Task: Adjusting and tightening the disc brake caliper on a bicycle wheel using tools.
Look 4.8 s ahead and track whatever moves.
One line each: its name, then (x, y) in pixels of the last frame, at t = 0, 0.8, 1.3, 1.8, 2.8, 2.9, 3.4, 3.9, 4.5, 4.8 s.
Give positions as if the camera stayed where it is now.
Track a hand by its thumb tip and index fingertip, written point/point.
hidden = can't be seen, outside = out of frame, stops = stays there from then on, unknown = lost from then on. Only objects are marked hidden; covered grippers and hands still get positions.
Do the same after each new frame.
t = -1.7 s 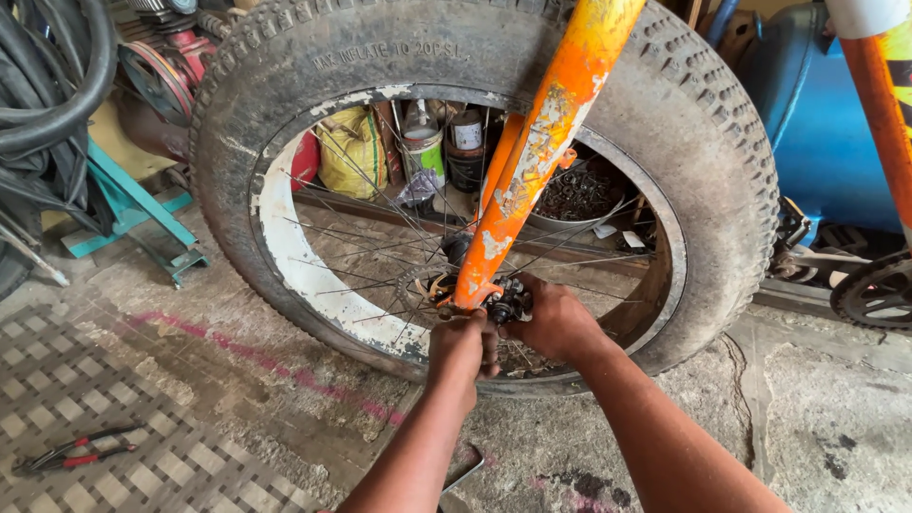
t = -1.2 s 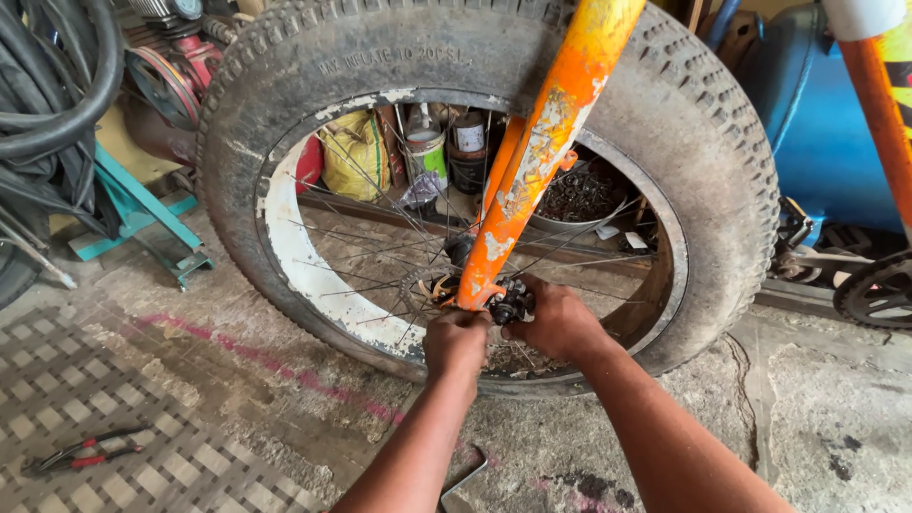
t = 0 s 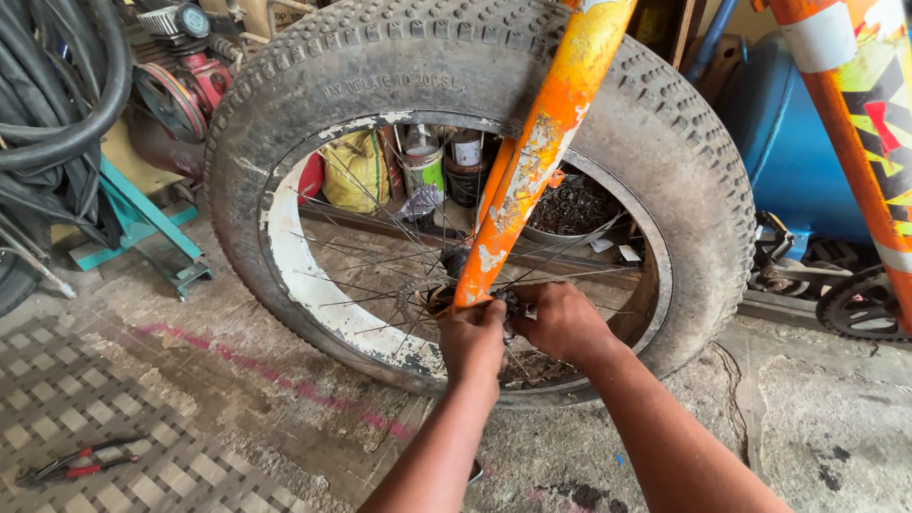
dark L-shaped hex key: (473, 477) (473, 477) (473, 477) (473, 477) hidden hidden (430, 376) (463, 336) (461, 332) (449, 330)
left hand: (501, 303)/(502, 310) (492, 304)/(505, 317) (493, 303)/(501, 315) (459, 309)/(452, 318) (372, 310)/(368, 305) (373, 309)/(368, 305) (427, 326)/(424, 328) (482, 328)/(486, 336) stops
right hand: (511, 322)/(515, 296) (514, 324)/(511, 293) (510, 323)/(512, 295) (534, 342)/(534, 321) (466, 512)/(465, 501) (468, 512)/(466, 503) (468, 355)/(477, 325) (509, 328)/(522, 319) (502, 323)/(518, 316) (491, 318)/(506, 305)

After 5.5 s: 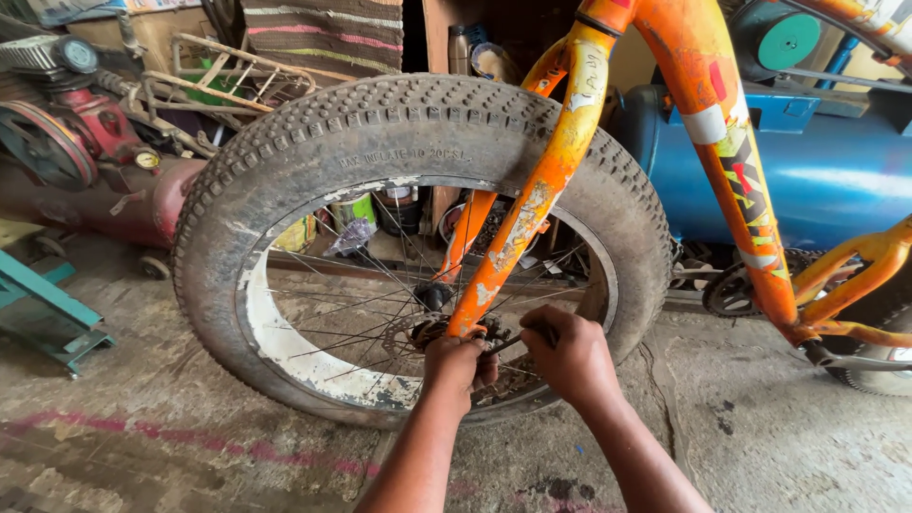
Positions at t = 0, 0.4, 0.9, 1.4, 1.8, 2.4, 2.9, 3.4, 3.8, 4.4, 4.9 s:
dark L-shaped hex key: (504, 345) (512, 356) (520, 363) (517, 376) (499, 359) (490, 359) (488, 345) (500, 355) (506, 367) (500, 369) (494, 370)
left hand: (482, 343)/(484, 338) (484, 345)/(488, 345) (486, 344)/(485, 343) (484, 356)/(484, 349) (466, 363)/(471, 368) (469, 361)/(473, 366) (465, 362)/(475, 364) (472, 362)/(475, 364) (468, 362)/(472, 366) (470, 357)/(469, 361) (453, 363)/(450, 376)
right hand: (527, 334)/(530, 319) (548, 357)/(551, 361) (541, 380)/(538, 371) (534, 397)/(539, 396) (521, 353)/(527, 343) (505, 343)/(513, 334) (490, 356)/(487, 332) (522, 359)/(524, 336) (544, 363)/(534, 365) (409, 476)/(408, 467) (495, 411)/(492, 422)

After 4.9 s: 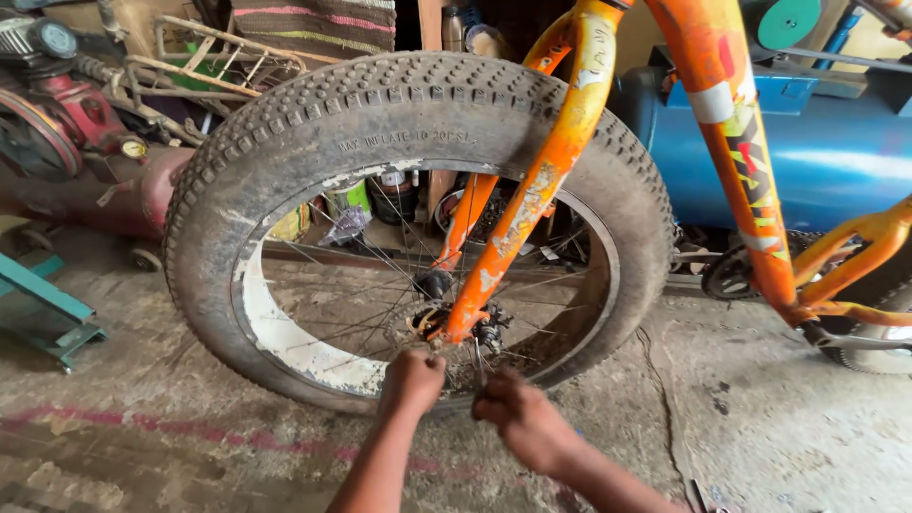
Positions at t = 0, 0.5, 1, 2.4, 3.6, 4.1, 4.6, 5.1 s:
dark L-shaped hex key: (479, 365) (502, 352) (507, 365) (506, 382) (512, 358) (512, 352) (521, 355) (519, 354)
left hand: (440, 356)/(438, 369) (465, 344)/(469, 343) (471, 363)/(478, 367) (474, 363)/(479, 359) (478, 356)/(481, 362) stops
right hand: (482, 405)/(480, 415) (549, 354)/(530, 364) (542, 367)/(537, 355) (535, 381)/(523, 374) (542, 347)/(534, 338) (536, 343)/(529, 329) (556, 354)/(543, 336) (553, 351)/(542, 332)

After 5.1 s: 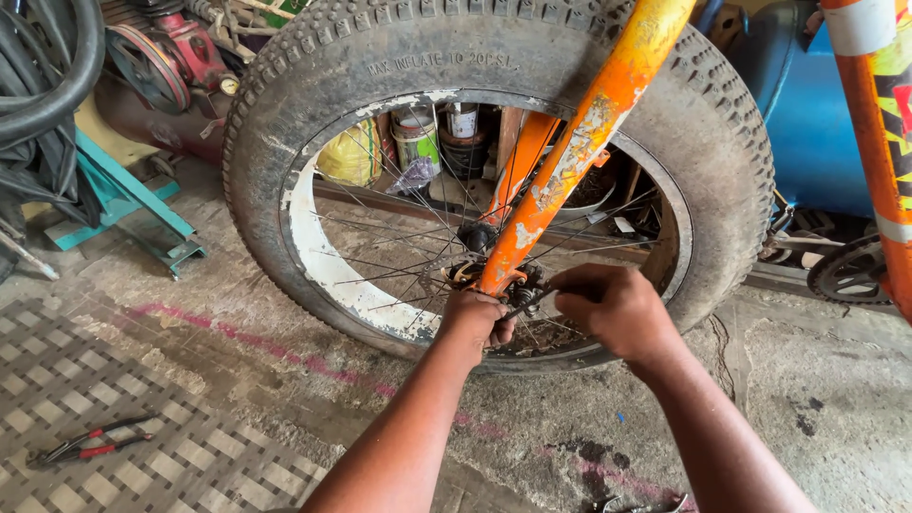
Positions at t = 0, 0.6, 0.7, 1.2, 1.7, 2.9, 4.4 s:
dark L-shaped hex key: (527, 304) (522, 304) (522, 305) (521, 310) (514, 314) (539, 314) (541, 335)
left hand: (502, 306)/(507, 309) (508, 315)/(512, 311) (518, 322)/(519, 318) (524, 329)/(520, 327) (516, 319)/(514, 317) (514, 318)/(523, 317) (506, 296)/(491, 268)
right hand: (561, 305)/(555, 285) (553, 302)/(546, 281) (551, 300)/(544, 279) (541, 310)/(536, 290) (527, 298)/(528, 284) (563, 316)/(563, 292) (543, 340)/(558, 333)

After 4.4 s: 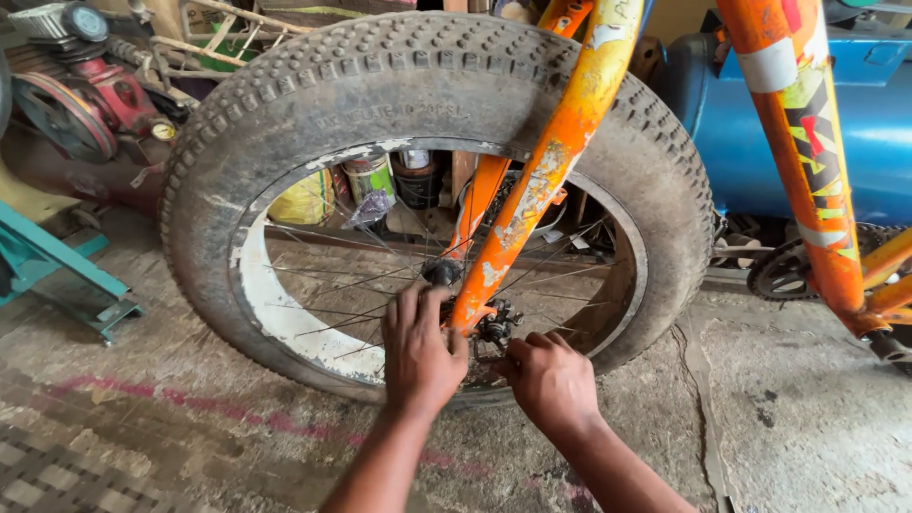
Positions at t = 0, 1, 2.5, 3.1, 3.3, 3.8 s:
left hand: (454, 325)/(437, 298) (484, 375)/(454, 298) (486, 377)/(456, 300) (487, 373)/(457, 298) (485, 374)/(457, 298) (494, 386)/(454, 296)

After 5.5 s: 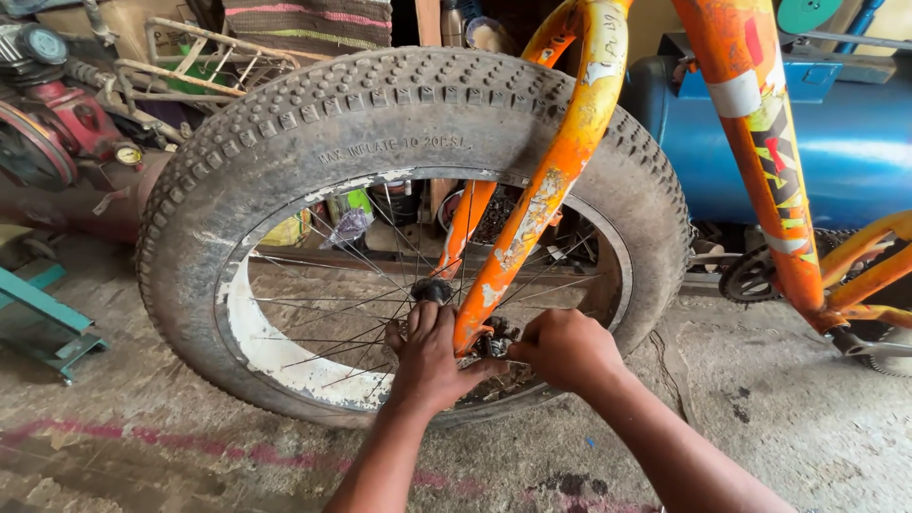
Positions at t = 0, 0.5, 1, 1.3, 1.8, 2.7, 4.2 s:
dark L-shaped hex key: (509, 358) (507, 356) (512, 362) (507, 366) (493, 381) hidden hidden
left hand: (508, 373)/(453, 317) (509, 368)/(451, 318) (507, 370)/(450, 312) (494, 381)/(450, 304) (484, 397)/(453, 313) (484, 386)/(454, 315) (483, 395)/(453, 322)
right hand: (510, 354)/(527, 353) (510, 348)/(530, 350) (516, 354)/(525, 359) (517, 357)/(526, 360) (500, 377)/(509, 377) (491, 377)/(496, 371) (496, 377)/(504, 366)

